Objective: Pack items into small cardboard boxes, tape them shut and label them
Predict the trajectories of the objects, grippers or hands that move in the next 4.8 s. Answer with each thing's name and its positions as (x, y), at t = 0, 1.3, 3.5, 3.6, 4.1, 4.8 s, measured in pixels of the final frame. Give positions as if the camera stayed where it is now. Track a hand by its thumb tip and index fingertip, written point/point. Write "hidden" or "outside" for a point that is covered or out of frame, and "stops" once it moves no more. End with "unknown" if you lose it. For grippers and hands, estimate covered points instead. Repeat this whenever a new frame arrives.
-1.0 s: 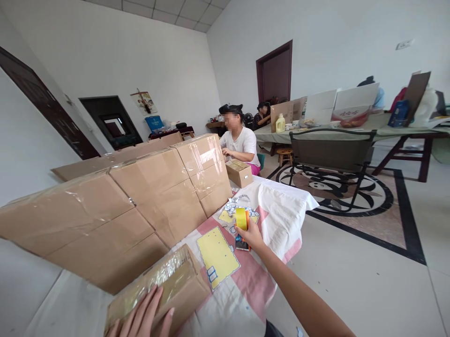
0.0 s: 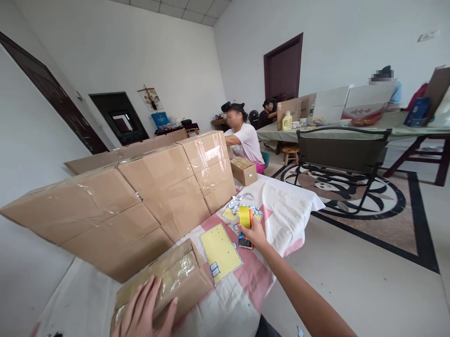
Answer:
orange tape dispenser with yellow tape: (246, 226) (244, 226) (277, 251) (266, 231) (254, 222) (257, 223)
left hand: (169, 299)/(156, 276) (162, 275)/(159, 264) unknown
right hand: (239, 224)/(243, 221) (240, 225)/(242, 221) (289, 231)/(280, 240) (267, 218)/(264, 225) (247, 213)/(249, 205) (176, 246)/(181, 247)

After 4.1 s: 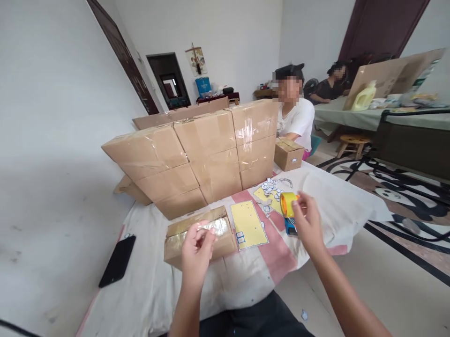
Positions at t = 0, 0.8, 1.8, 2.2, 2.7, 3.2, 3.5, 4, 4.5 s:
yellow label sheet: (248, 225) (248, 225) (248, 225) (248, 225) (248, 225) (256, 238) (257, 242) (271, 286) (261, 237)
left hand: (214, 227)/(208, 225) (184, 264)/(175, 251) (215, 244)/(212, 235) (224, 235)/(217, 218) (257, 260)/(256, 245) (263, 272)/(266, 257) (253, 270)/(259, 250) (262, 314)/(266, 299) (250, 271)/(227, 240)
right hand: (291, 202)/(293, 194) (222, 213)/(225, 215) (226, 202)/(226, 198) (248, 217)/(247, 211) (249, 218)/(248, 212) (277, 240)/(274, 239) (295, 272)/(294, 275) (277, 279)/(269, 268) (271, 242)/(264, 228)

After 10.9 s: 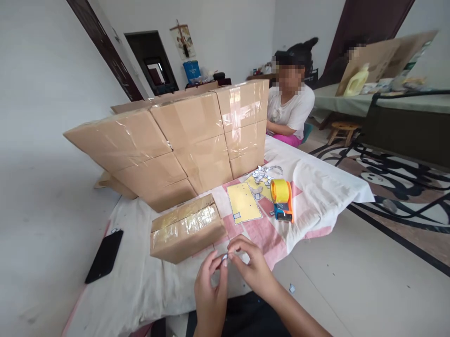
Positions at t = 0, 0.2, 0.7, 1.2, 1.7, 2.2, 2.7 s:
small white and blue label sticker: (225, 256) (229, 224) (221, 213) stops
left hand: (226, 262)/(215, 250) (208, 254)/(188, 243) (166, 241)/(144, 239) (163, 243)/(144, 241) (164, 244)/(146, 240) stops
right hand: (230, 252)/(229, 258) (232, 221)/(232, 226) (222, 210)/(222, 212) (221, 212)/(221, 212) stops

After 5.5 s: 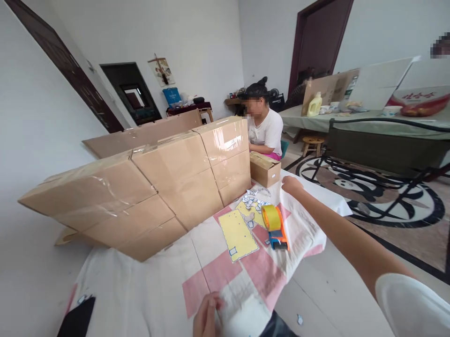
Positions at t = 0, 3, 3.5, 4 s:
small untaped cardboard box with flaps: (74, 239) hidden hidden (181, 279)

